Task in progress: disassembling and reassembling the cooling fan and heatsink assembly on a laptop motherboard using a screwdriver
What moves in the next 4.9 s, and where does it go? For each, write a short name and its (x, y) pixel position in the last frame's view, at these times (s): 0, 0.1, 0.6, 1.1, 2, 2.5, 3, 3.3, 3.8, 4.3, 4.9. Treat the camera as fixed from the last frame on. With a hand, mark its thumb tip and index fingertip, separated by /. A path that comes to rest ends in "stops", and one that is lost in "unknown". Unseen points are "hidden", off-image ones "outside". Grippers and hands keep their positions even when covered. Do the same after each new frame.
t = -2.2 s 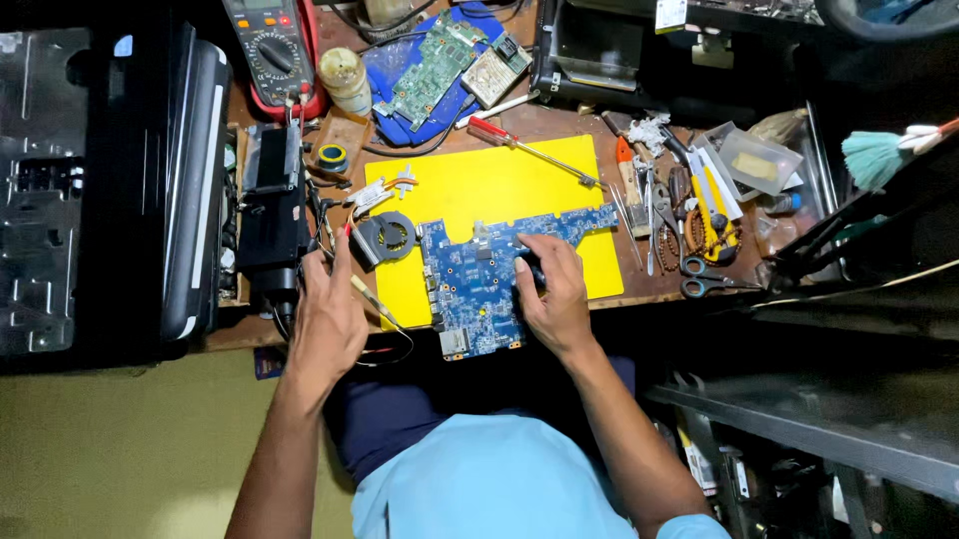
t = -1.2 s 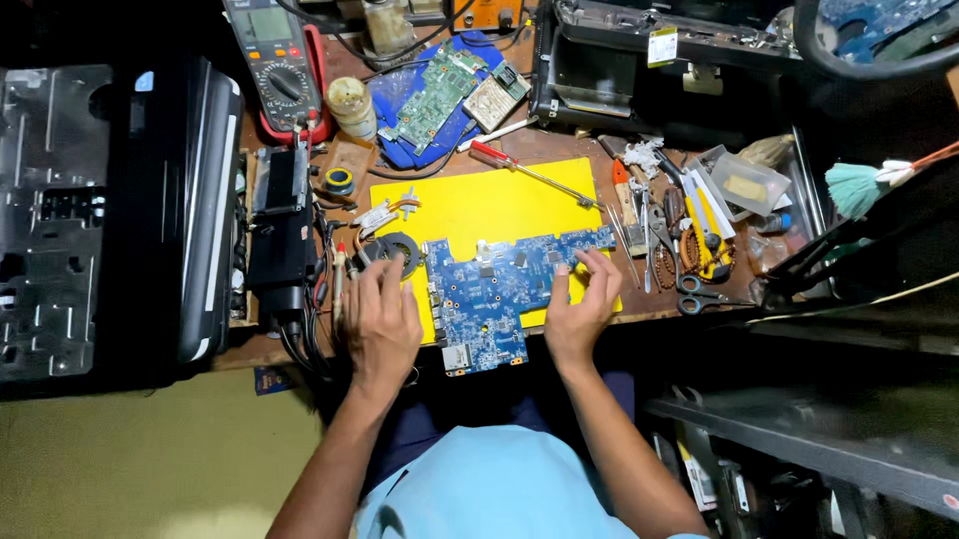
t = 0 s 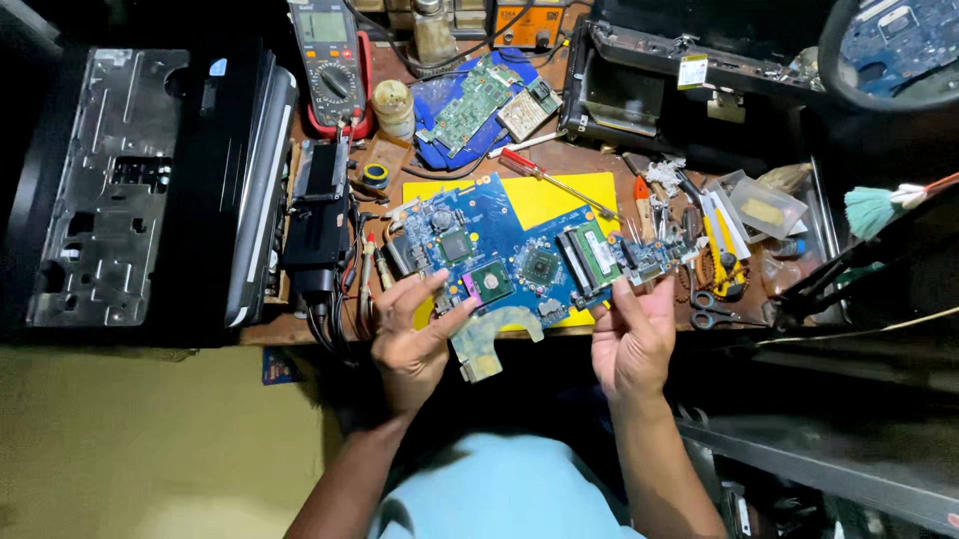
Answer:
blue laptop motherboard: (524, 264) (534, 260) (552, 263) (484, 254) (441, 266) (485, 268) (481, 268) (485, 270) (485, 266) (488, 271) (538, 267)
silver metal heatsink bracket: hidden hidden hidden hidden (578, 246) (470, 282) (469, 285) (470, 287) (469, 286) (468, 288) hidden
left hand: (444, 306)/(478, 303) (448, 291)/(469, 279) (468, 289)/(472, 240) (436, 265)/(425, 313) (375, 253)/(395, 285) (416, 266)/(431, 299) (437, 258)/(435, 291) (442, 262)/(442, 290) (444, 268)/(443, 283) (441, 268)/(450, 283) (489, 309)/(503, 293)
right hand: (620, 278)/(656, 245) (620, 280)/(655, 252) (633, 290)/(662, 277) (551, 273)/(552, 253) (589, 258)/(594, 261) (495, 297)/(485, 300) (500, 303)/(483, 306) (502, 305)/(486, 311) (499, 292)/(485, 290) (488, 293)/(480, 283) (584, 286)/(546, 279)

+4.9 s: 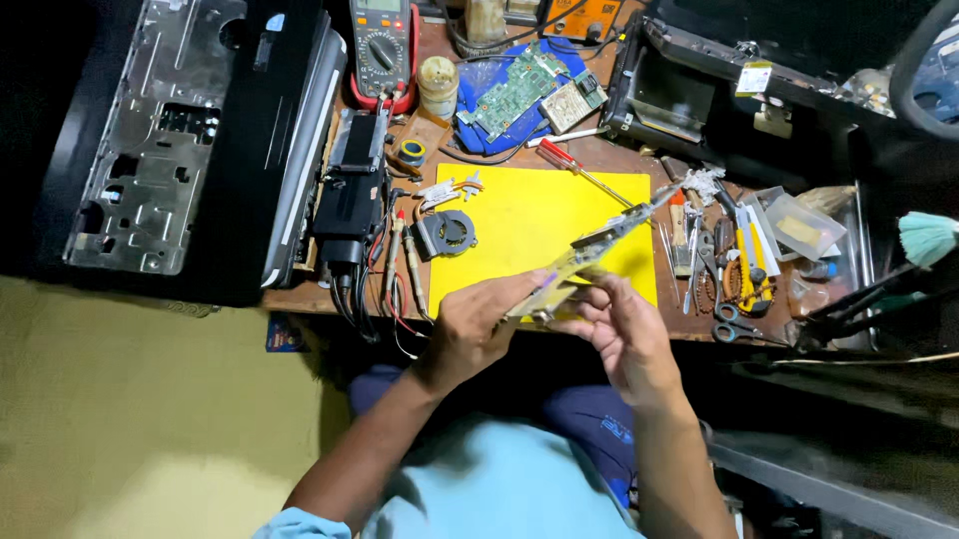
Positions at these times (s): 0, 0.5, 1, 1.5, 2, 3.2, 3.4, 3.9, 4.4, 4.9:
blue laptop motherboard: (581, 260) (562, 273) (561, 275) (552, 265) (548, 270) (541, 263) stops
cooling fan and heatsink assembly: (447, 225) (447, 225) (455, 234) (454, 224) (466, 256) (521, 316) (511, 301) (509, 306) (513, 309) (511, 300)
left hand: (533, 297)/(549, 282) (484, 293)/(528, 260) (469, 250)/(414, 186) (436, 206)/(406, 182) (445, 242)/(416, 220) (510, 292)/(497, 265) (495, 284)/(472, 260) (493, 284)/(477, 256) (502, 286)/(489, 261) (500, 287)/(499, 263)
right hand: (624, 285)/(583, 274) (578, 302)/(586, 316) (558, 304)/(565, 296) (544, 288)/(550, 287) (555, 285)/(530, 301) (519, 367)/(540, 256) (518, 346)/(563, 254) (543, 319)/(566, 263) (544, 296)/(552, 262) (547, 287)/(557, 260)

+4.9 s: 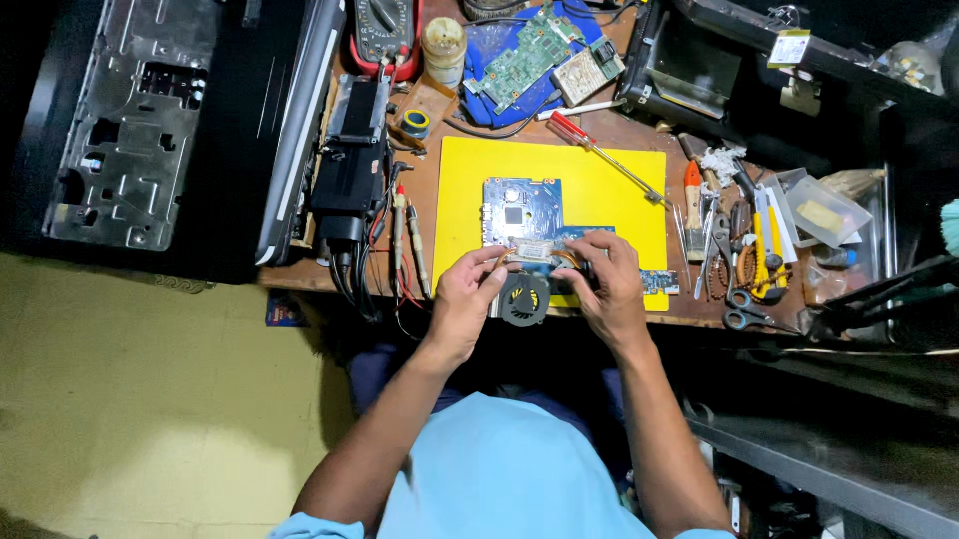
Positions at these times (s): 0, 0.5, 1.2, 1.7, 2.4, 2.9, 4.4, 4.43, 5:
red-handled screwdriver: (599, 151) (599, 151) (599, 151) (599, 151) (599, 151) (599, 151) (657, 199) (657, 199) (637, 213)
left hand: (507, 270)/(506, 245) (508, 276)/(507, 250) (534, 316)/(500, 256) (539, 320)/(503, 265) (537, 319)/(501, 267) (535, 319)/(502, 267) (572, 275)/(572, 251) (572, 274)/(572, 251) (585, 248)/(586, 221)
right hand: (556, 271)/(568, 243) (554, 273)/(563, 247) (549, 260)/(557, 239) (550, 263)/(557, 239) (587, 247)/(574, 231) (568, 248)/(567, 236) (605, 225)/(606, 214) (605, 225)/(605, 214) (591, 229)/(600, 239)

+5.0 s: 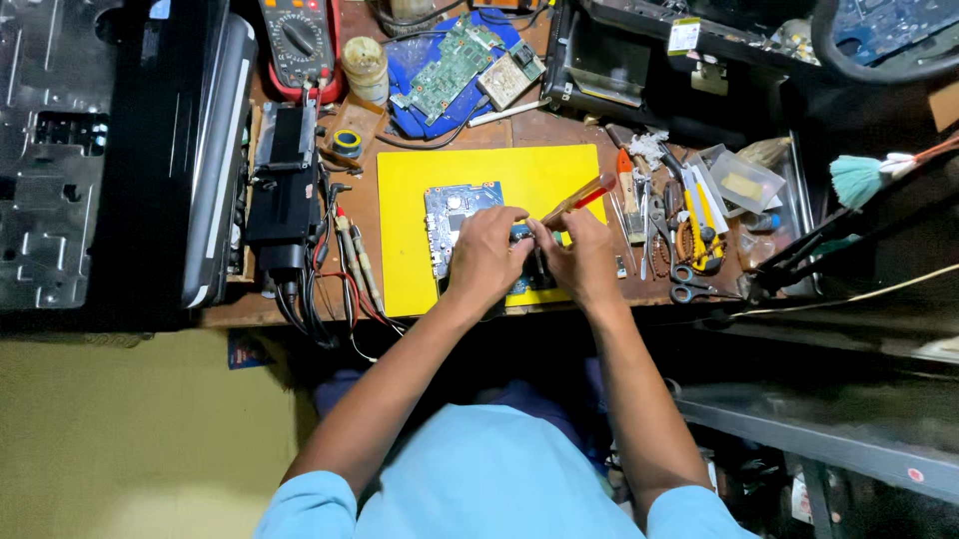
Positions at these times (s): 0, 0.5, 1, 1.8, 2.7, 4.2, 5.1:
red-handled screwdriver: (571, 205) (577, 197) (570, 187) (562, 184) (554, 221) (544, 222) (538, 218)
left hand: (529, 245)/(525, 219) (534, 225)/(546, 235) (533, 222)/(546, 235) (539, 213)/(550, 234) (517, 252)/(535, 249) (530, 248)/(528, 251) (511, 244)/(530, 256)
right hand: (530, 226)/(540, 235) (566, 194)/(579, 141) (538, 183)/(572, 190) (554, 184)/(552, 156) (540, 223)/(544, 212) (524, 221)/(556, 208) (537, 231)/(532, 190)

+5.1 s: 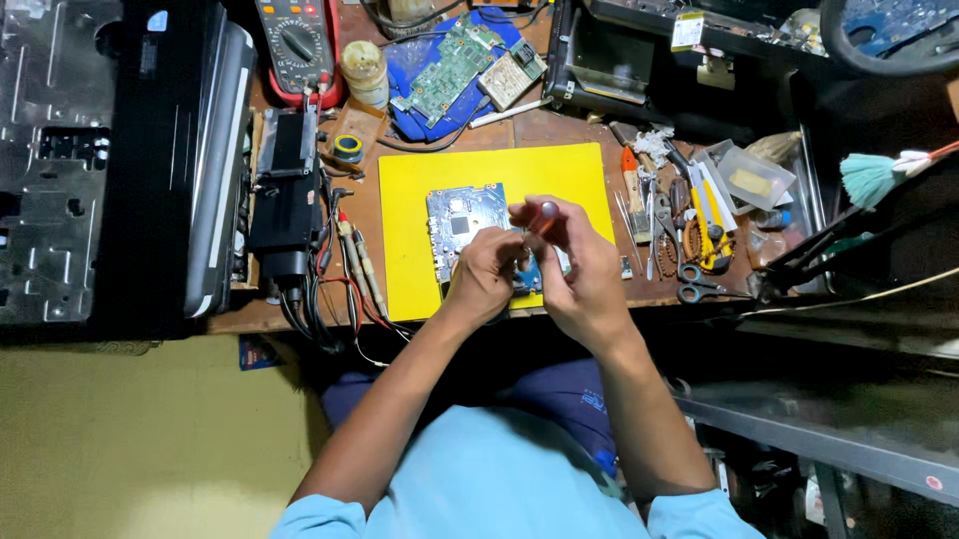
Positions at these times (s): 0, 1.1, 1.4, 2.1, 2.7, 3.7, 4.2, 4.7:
left hand: (513, 250)/(532, 262) (466, 276)/(512, 250) (467, 275)/(514, 251) (474, 264)/(515, 248) (476, 263)/(516, 246) (507, 239)/(523, 257) (514, 239)/(528, 252) (517, 238)/(533, 248)
right hand: (537, 239)/(531, 198) (531, 228)/(537, 209) (532, 229)/(534, 207) (532, 230)/(535, 211) (534, 224)/(542, 213) (505, 231)/(508, 176) (500, 214)/(546, 218) (510, 210)/(554, 212)

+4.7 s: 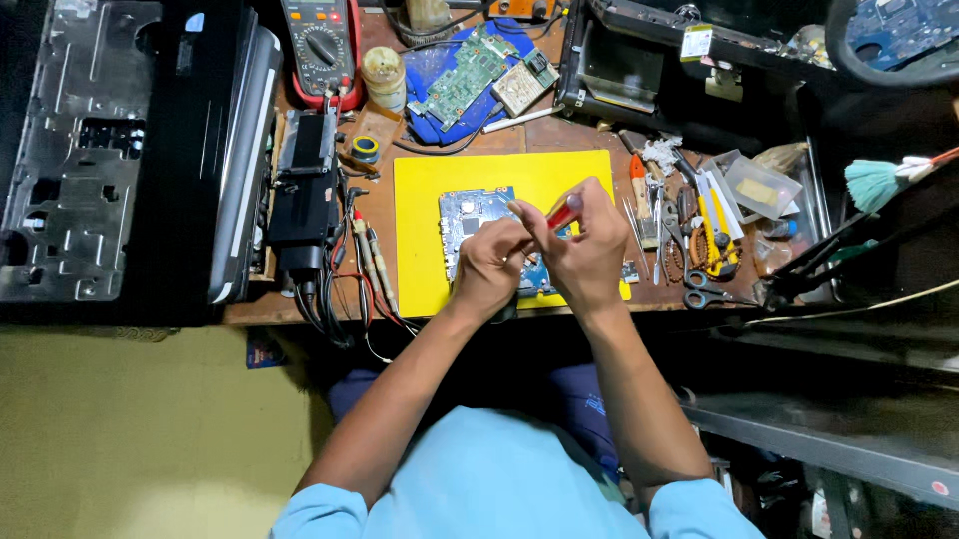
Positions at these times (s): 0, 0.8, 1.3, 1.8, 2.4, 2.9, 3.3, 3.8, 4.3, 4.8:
red-handled screwdriver: (556, 219) (549, 213) (547, 219) (533, 203) (534, 217) (558, 220) (554, 220) (541, 210) (532, 223) (547, 224)
left hand: (527, 237)/(542, 247) (516, 241)/(537, 255) (523, 244)/(535, 262) (512, 235)/(529, 247) (483, 331)/(475, 246) (480, 268)/(474, 261) (474, 270)/(475, 273) (515, 236)/(533, 242) (513, 245)/(536, 250) (524, 247)/(529, 268)
right hand: (522, 207)/(563, 211) (539, 219)/(539, 199) (534, 229)/(529, 198) (517, 222)/(524, 201) (534, 216)/(554, 181) (562, 213)/(599, 186) (545, 222)/(583, 186) (535, 215)/(555, 180) (521, 219)/(539, 225) (519, 228)/(520, 220)

